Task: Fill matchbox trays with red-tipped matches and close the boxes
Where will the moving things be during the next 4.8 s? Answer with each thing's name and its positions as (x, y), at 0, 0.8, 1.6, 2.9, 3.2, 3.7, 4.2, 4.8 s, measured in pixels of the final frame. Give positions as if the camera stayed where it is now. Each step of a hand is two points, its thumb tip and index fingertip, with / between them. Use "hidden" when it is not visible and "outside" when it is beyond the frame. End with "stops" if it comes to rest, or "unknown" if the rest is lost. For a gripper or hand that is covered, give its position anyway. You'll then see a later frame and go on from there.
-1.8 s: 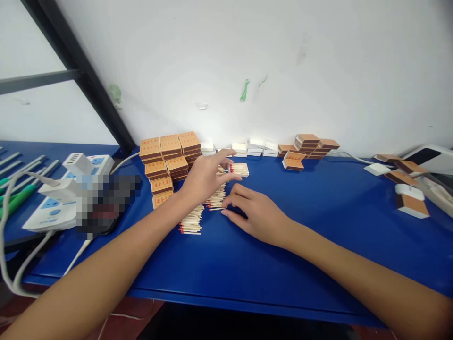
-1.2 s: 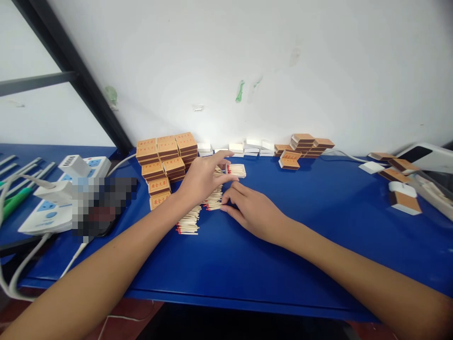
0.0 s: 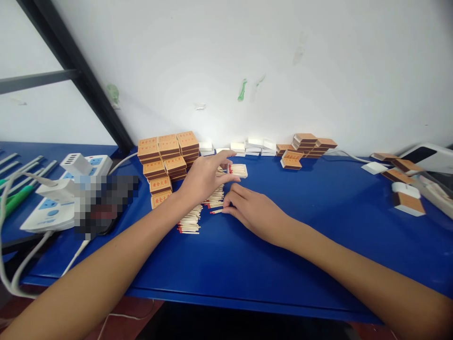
small bunch of red-tipped matches: (217, 212) (245, 175) (245, 175) hidden hidden hidden hidden hidden
small bunch of red-tipped matches: hidden hidden hidden (215, 209) (218, 208) (219, 207) (241, 174) (241, 175)
left hand: (238, 178)/(237, 156) (246, 185)/(245, 161) (246, 185)/(245, 161) (237, 177)/(236, 154) (237, 177)/(236, 155) (237, 178)/(238, 157) (242, 185)/(240, 159) (243, 186)/(243, 161)
right hand: (226, 208)/(228, 210) (252, 174)/(252, 175) (251, 174)/(252, 174) (225, 206)/(224, 208) (227, 206)/(229, 206) (227, 207)/(230, 210) (252, 176)/(251, 177) (251, 177)/(248, 179)

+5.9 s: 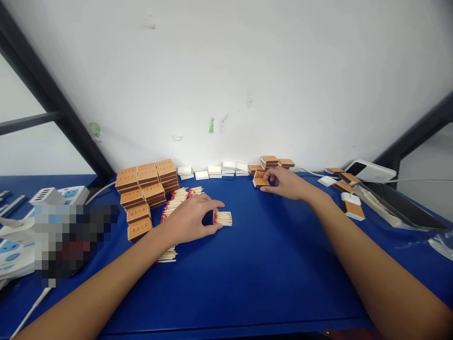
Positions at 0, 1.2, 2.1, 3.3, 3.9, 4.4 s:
white matchbox tray with matches: (223, 218) (216, 199) (216, 199) (218, 200) (217, 211) (219, 202)
orange matchbox sleeve: (260, 181) (234, 197) (232, 194) (226, 197) (222, 207) (224, 200)
left hand: (220, 224)/(225, 207) (216, 207)/(215, 188) (215, 207)/(213, 187) (223, 210)/(221, 195) (230, 226)/(220, 197) (227, 215)/(222, 197)
right hand: (261, 188)/(265, 182) (232, 206)/(231, 195) (232, 201)/(232, 189) (228, 189)/(219, 185) (222, 195)/(211, 194) (225, 191)/(219, 187)

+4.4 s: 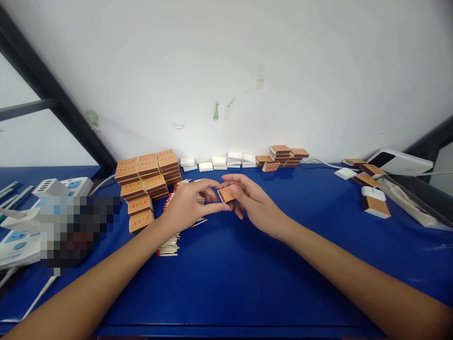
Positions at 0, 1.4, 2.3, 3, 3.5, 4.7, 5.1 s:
white matchbox tray with matches: (222, 195) (213, 187) (219, 189) (215, 191) hidden hidden hidden
orange matchbox sleeve: (228, 194) (224, 185) (229, 184) (221, 188) (223, 188) (128, 184) (133, 184)
left hand: (230, 209)/(225, 190) (222, 195)/(219, 182) (224, 192)/(220, 185) (226, 195)/(222, 180) (221, 198)/(218, 185) (130, 189)/(121, 180) (150, 185)/(149, 172)
right hand: (229, 183)/(222, 179) (228, 186)/(227, 187) (232, 178)/(238, 175) (227, 186)/(212, 182) (229, 184)/(220, 179) (231, 187)/(229, 192) (231, 187)/(230, 192)

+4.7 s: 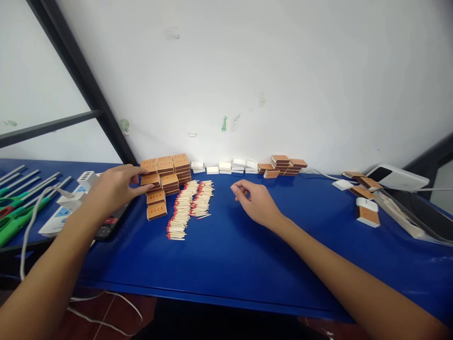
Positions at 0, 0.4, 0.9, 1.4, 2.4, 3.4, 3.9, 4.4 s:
white matchbox tray: (197, 164) (197, 164) (197, 164) (197, 164) (196, 165) (208, 182) (207, 181) (215, 190)
small bunch of red-tipped matches: hidden hidden hidden hidden hidden hidden (203, 219) (224, 217)
left hand: (151, 182)/(145, 175) (167, 181)/(167, 170) (168, 180)/(168, 168) (206, 182)/(203, 186) (197, 182)/(194, 187) (206, 190)/(205, 182) (204, 187)/(202, 178) (210, 197)/(210, 185)
right hand: (233, 188)/(232, 192) (233, 187)/(232, 192) (234, 187)/(233, 193) (225, 171)/(223, 173) (200, 168)/(200, 168) (218, 199)/(219, 198) (212, 217)/(214, 219) (246, 202)/(248, 207)

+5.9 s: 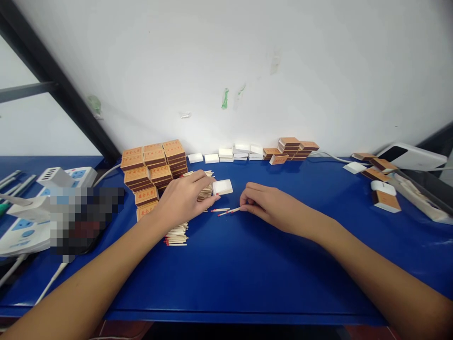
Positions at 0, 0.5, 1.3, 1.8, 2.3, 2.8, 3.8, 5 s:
white matchbox tray: (222, 187) (230, 196) (229, 192) (221, 181) (222, 185) (222, 185) (223, 187) (216, 175)
small bunch of red-tipped matches: (231, 211) (231, 201) (230, 198) hidden hidden hidden hidden hidden
small bunch of red-tipped matches: (220, 210) (220, 210) (220, 210) (219, 212) (231, 209) (232, 209) (230, 210) hidden
left hand: (218, 195)/(215, 184) (226, 203)/(224, 190) (226, 201)/(223, 187) (216, 190)/(214, 175) (217, 193)/(214, 180) (217, 193)/(215, 181) (218, 196)/(215, 182) (212, 184)/(208, 171)
right hand: (244, 206)/(246, 211) (241, 197)/(242, 198) (242, 197)/(238, 197) (229, 213)/(229, 213) (241, 206)/(245, 209) (243, 208)/(247, 214) (237, 208)/(241, 212) (228, 204)/(229, 209)

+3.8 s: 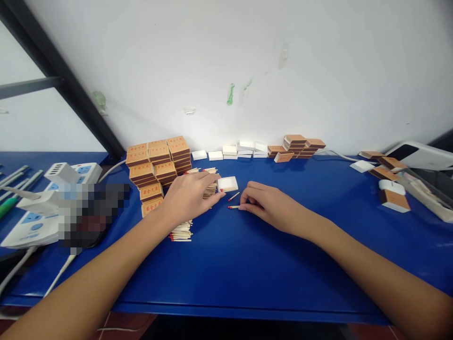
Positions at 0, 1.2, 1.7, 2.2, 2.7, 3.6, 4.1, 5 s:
white matchbox tray: (227, 184) (220, 172) (219, 170) (219, 171) (219, 175) (220, 176) (231, 189) (221, 175)
small bunch of red-tipped matches: hidden hidden (202, 207) (203, 207) (208, 208) (218, 207) (231, 188) hidden
left hand: (222, 193)/(219, 179) (216, 181)/(212, 168) (215, 180)/(210, 167) (214, 180)/(210, 168) (213, 183)/(211, 172) (214, 184)/(212, 174) (228, 198)/(226, 184) (216, 182)/(213, 172)
right hand: (241, 205)/(245, 210) (232, 201)/(233, 207) (209, 211)/(209, 213) (207, 210)/(208, 212) (213, 214)/(210, 210) (224, 204)/(226, 207) (238, 186)/(236, 188) (213, 212)/(213, 212)

